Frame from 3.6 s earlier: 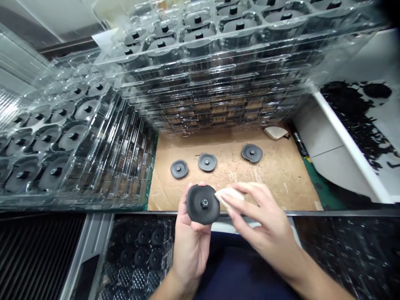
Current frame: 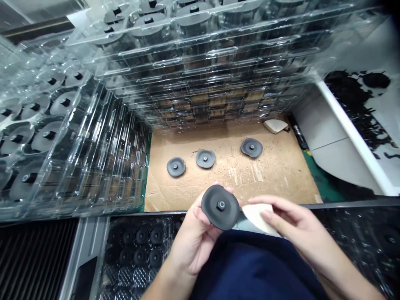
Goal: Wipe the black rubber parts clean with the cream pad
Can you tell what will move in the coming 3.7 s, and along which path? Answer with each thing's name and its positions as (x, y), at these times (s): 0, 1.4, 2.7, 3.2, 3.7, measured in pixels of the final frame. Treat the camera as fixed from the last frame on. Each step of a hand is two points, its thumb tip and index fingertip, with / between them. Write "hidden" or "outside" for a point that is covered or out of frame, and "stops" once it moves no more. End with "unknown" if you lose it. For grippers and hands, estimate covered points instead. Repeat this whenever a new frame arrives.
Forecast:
black rubber disc with center stud: (221, 207) (236, 225) hidden (218, 221) hidden
cream wiping pad: (258, 216) (236, 185) (214, 224) (239, 195) (193, 225)
left hand: (208, 211)/(220, 189) (232, 229)/(240, 200) unknown
right hand: (259, 212)/(249, 206) (252, 192)/(230, 192) (250, 223)/(221, 223) (243, 199)/(231, 194) (227, 215)/(204, 220)

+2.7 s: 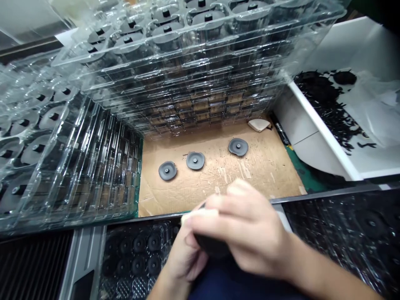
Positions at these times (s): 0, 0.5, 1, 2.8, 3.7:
black rubber disc with center stud: hidden (200, 216) hidden (188, 224) hidden
cream wiping pad: (191, 217) (225, 193) (175, 221) (182, 198) (180, 216)
right hand: (220, 213)/(199, 217) (229, 196)/(218, 192) (204, 209)/(186, 216) (199, 199)/(179, 203) (203, 214)/(183, 213)

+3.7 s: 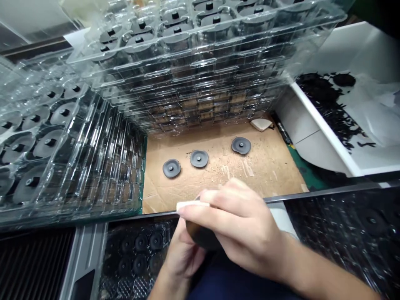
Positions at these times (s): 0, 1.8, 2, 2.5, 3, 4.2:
black rubber disc with center stud: hidden (217, 232) (210, 228) (207, 223) (212, 226) outside
cream wiping pad: (190, 206) (193, 216) (226, 184) (222, 180) stops
right hand: (213, 203)/(193, 203) (217, 204)/(200, 212) (223, 179)/(214, 178) (234, 207)/(222, 204) (234, 227)/(220, 214) (213, 210)/(216, 206)

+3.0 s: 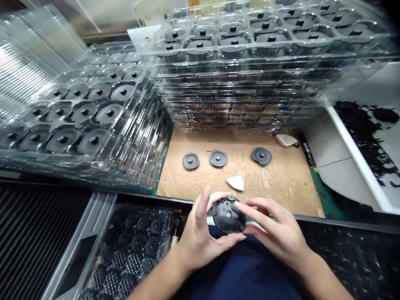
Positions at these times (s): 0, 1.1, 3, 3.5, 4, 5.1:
black rubber disc with center stud: (229, 215) (141, 285) hidden hidden hidden hidden
black rubber disc with center stud: hidden hidden outside (240, 182) (226, 202) (212, 183)
left hand: (235, 237)/(208, 187) (143, 279)/(139, 273) unknown
right hand: (247, 223)/(237, 207) (221, 208)/(223, 205) outside (252, 214)/(276, 173) (223, 227)/(220, 182) (230, 186)/(223, 182)

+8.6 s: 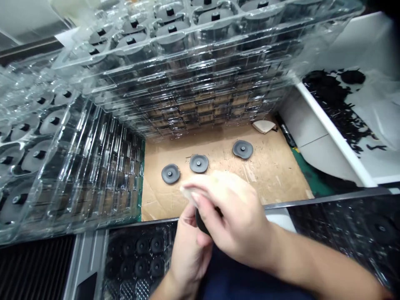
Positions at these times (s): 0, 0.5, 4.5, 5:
cream wiping pad: (190, 195) hidden hidden (213, 191)
black rubber disc with center stud: (205, 219) (215, 222) hidden (211, 221)
left hand: (210, 229)/(204, 194) (205, 223)/(214, 195) unknown
right hand: (206, 218)/(189, 209) (221, 206)/(204, 211) (223, 226)/(203, 228) (225, 194)/(203, 198)

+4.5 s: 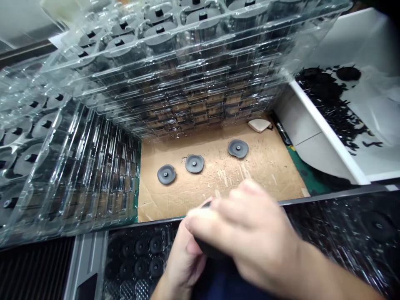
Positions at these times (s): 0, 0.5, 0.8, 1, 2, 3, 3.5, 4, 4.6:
cream wiping pad: hidden (201, 191) (213, 192) (221, 193) (185, 233) (246, 197) (185, 237) (227, 199) (192, 222)
black rubber disc with center stud: hidden (200, 221) (191, 219) (193, 212) (201, 220) (208, 218) (206, 228) (204, 238) (210, 211)
right hand: (207, 226)/(189, 229) (213, 193)/(191, 198) (218, 203)/(212, 207) (217, 195)/(206, 184) (208, 240)/(186, 235) (248, 200)/(235, 192) (215, 233)/(193, 241) (236, 198)/(218, 201) (222, 236)/(198, 227)

